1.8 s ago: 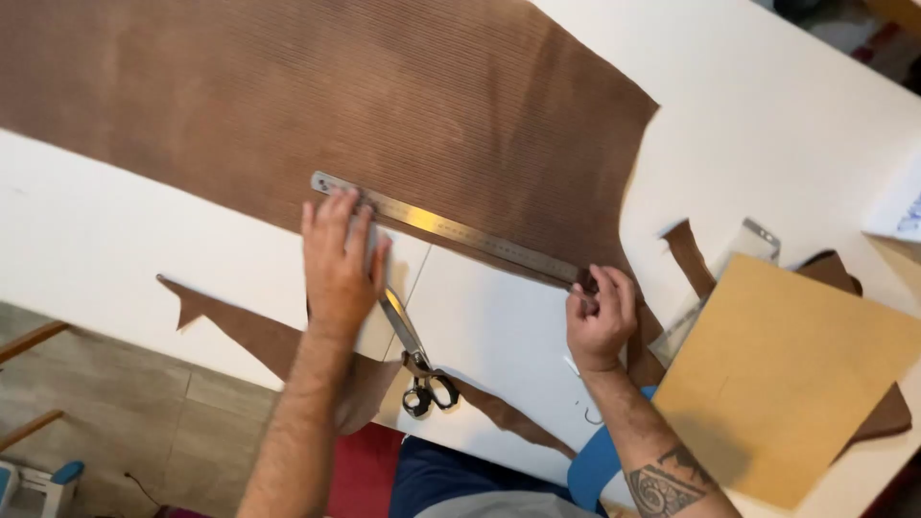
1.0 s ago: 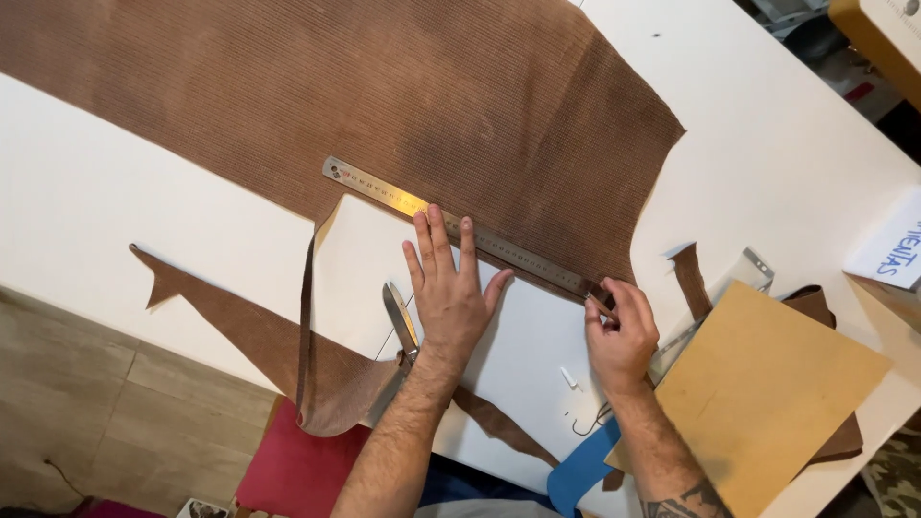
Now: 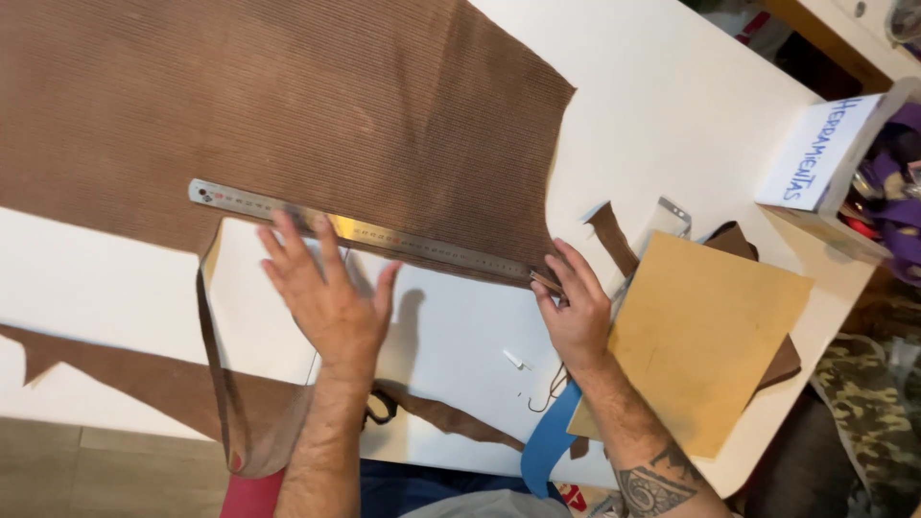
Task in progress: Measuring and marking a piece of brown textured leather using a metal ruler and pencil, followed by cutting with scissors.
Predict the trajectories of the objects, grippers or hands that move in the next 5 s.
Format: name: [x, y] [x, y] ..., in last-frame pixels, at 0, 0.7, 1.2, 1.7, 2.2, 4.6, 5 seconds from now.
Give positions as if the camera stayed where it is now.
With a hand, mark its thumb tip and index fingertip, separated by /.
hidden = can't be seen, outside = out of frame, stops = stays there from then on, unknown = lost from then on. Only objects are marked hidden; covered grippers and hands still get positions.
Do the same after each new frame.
large brown textured leather sheet: [288, 115] [237, 93] [106, 55] [49, 45] outside [109, 29] [109, 29]
metal ruler: [367, 235] [309, 207] [237, 191] [185, 193] [72, 163] [30, 146] [30, 146]
orange pen: [548, 285] [473, 278] [418, 258] [382, 258] [308, 248] [511, 206] [511, 206]
clear plastic box of tools: [849, 165] [849, 165] hidden hidden hidden [906, 186] [891, 195]
left hand: [403, 259]/[320, 214] [33, 157]/outside outside outside unknown
right hand: [537, 280]/[547, 258] [452, 267]/[448, 253] [386, 249]/[362, 229] [335, 238]/[307, 215] [242, 223]/[205, 196] [850, 222]/[830, 226] [836, 235]/[832, 239]

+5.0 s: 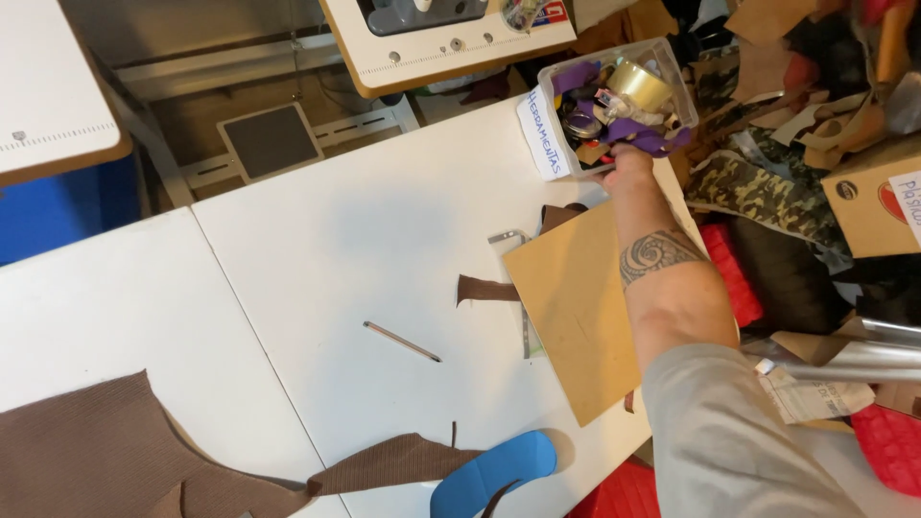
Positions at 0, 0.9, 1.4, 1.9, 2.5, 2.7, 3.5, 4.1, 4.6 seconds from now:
clear plastic box of tools: [607, 108] [463, 156] outside outside outside outside stops
long brown leather offcut: [170, 505] outside outside outside outside outside outside outside outside
right hand: [611, 148]/[613, 148] [490, 190]/[494, 167] outside outside outside outside outside outside outside

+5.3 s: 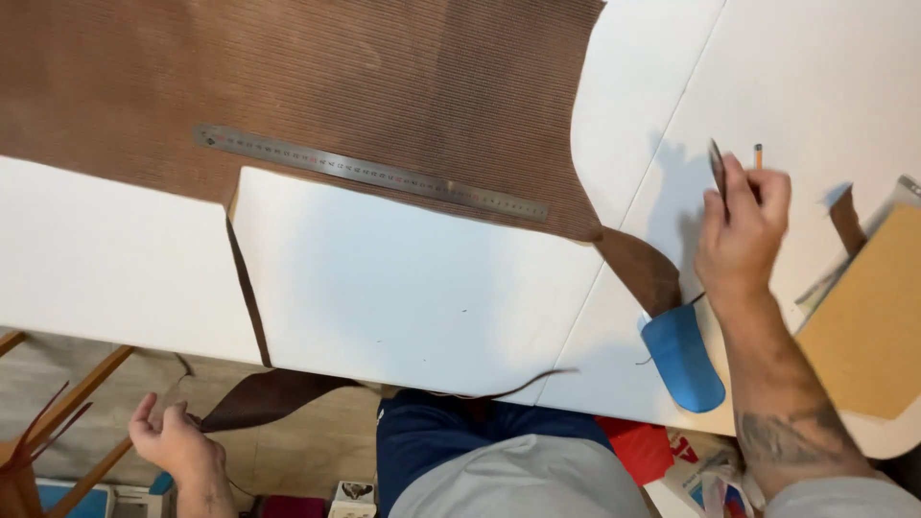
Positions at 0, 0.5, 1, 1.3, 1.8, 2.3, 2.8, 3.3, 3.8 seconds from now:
black-handled metal scissors: [724, 194] [602, 319] [508, 347] [450, 364] [263, 300] [272, 286] [169, 251] [211, 259] [210, 274]
long brown leather offcut: [259, 400] [249, 317] [245, 325] [227, 330] [226, 317] [234, 311] [235, 317] [230, 334] [381, 384]
left hand: [178, 408]/[152, 401] [265, 331]/[223, 330] [244, 340]/[243, 345] [225, 333]/[229, 342] [222, 320]/[237, 322] [232, 320]/[246, 323] [233, 325]/[246, 328] [224, 354]/[239, 363] [461, 441]/[460, 437]
right hand: [716, 188]/[727, 159] [611, 290]/[591, 295] unknown

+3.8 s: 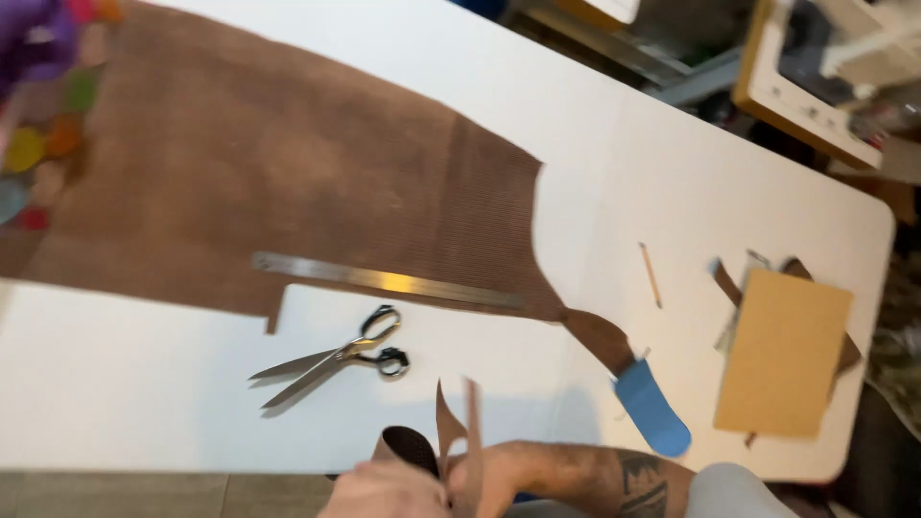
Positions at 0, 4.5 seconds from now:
orange pen: [651, 273] [530, 399]
long brown leather offcut: [432, 449] [732, 317]
left hand: [536, 440]/[528, 447] [399, 513]/[407, 504]
right hand: [446, 476]/[416, 433] [537, 409]/[529, 399]

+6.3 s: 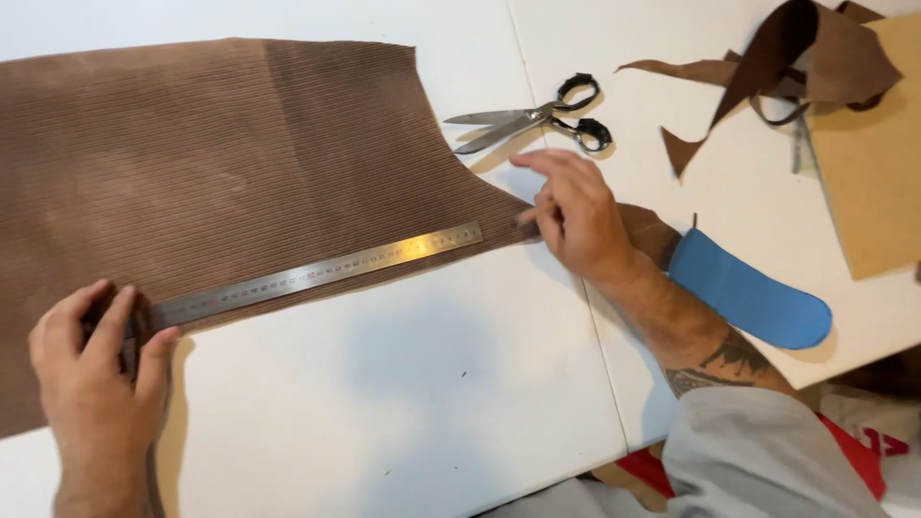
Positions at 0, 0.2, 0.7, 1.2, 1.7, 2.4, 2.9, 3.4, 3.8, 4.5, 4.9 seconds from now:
metal ruler: [295, 279] [293, 279] [303, 279] [305, 272] [305, 274] [309, 284] [309, 285] [370, 282] stops
orange pen: [530, 216] [558, 200] [562, 223] [608, 494] [710, 344] [805, 224] [563, 225] [562, 247] [582, 242] [573, 232] [574, 233]
blue curved template piece: [748, 294] [748, 294] [748, 294] [748, 294] [732, 360] [789, 268] [807, 239] stops
small white scrap: hidden hidden [571, 462] [575, 451] [745, 167] stops
left hand: [165, 325]/[126, 293] [186, 319]/[150, 289] [182, 333]/[162, 306] [179, 327]/[169, 301] [189, 328]/[178, 303] [200, 318]/[194, 301] [230, 319]/[217, 303] [283, 305]/[276, 288] stops
right hand: [544, 198]/[517, 179] [567, 218]/[585, 221] [569, 223]/[588, 232] [578, 442]/[602, 443] [682, 356]/[725, 357] [786, 221]/[792, 234] [549, 229]/[586, 243] [547, 235]/[582, 249] [546, 233]/[581, 247] [544, 234]/[587, 240] [542, 234]/[589, 241]

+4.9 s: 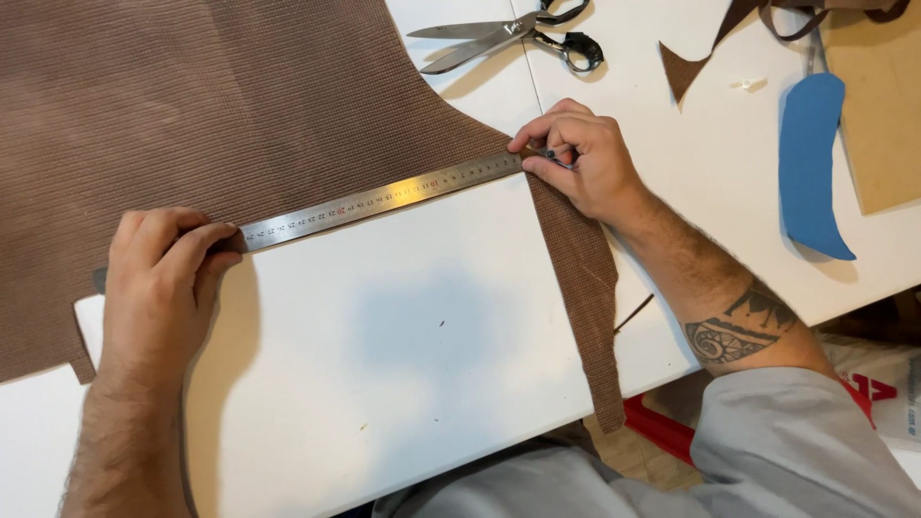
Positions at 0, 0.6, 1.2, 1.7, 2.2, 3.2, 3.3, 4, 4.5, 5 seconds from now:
metal ruler: [317, 219] [290, 218] [286, 216] [289, 213] [284, 215] [313, 198] [308, 200] [314, 199] [336, 196] [311, 200]
orange pen: [555, 158] [553, 153] [552, 159] [550, 154] [551, 154] [621, 82] [626, 81] [539, 144] [550, 145] [537, 143]
left hand: [234, 242]/[225, 225] [124, 273]/[103, 247] [121, 254]/[112, 247] [105, 255]/[78, 237] [68, 262]/[69, 245] [322, 186]/[345, 191] [373, 180]/[384, 180] [398, 176]/[400, 164] [277, 209]/[278, 197] [277, 208]/[276, 196]
right hand: [521, 163]/[572, 165] [517, 165]/[569, 167] [515, 164]/[568, 165] [509, 159]/[565, 162] [509, 160]/[564, 166] [608, 91]/[581, 116] [612, 82]/[574, 111] [503, 153]/[504, 134] [510, 154]/[514, 134] [501, 155]/[504, 133]

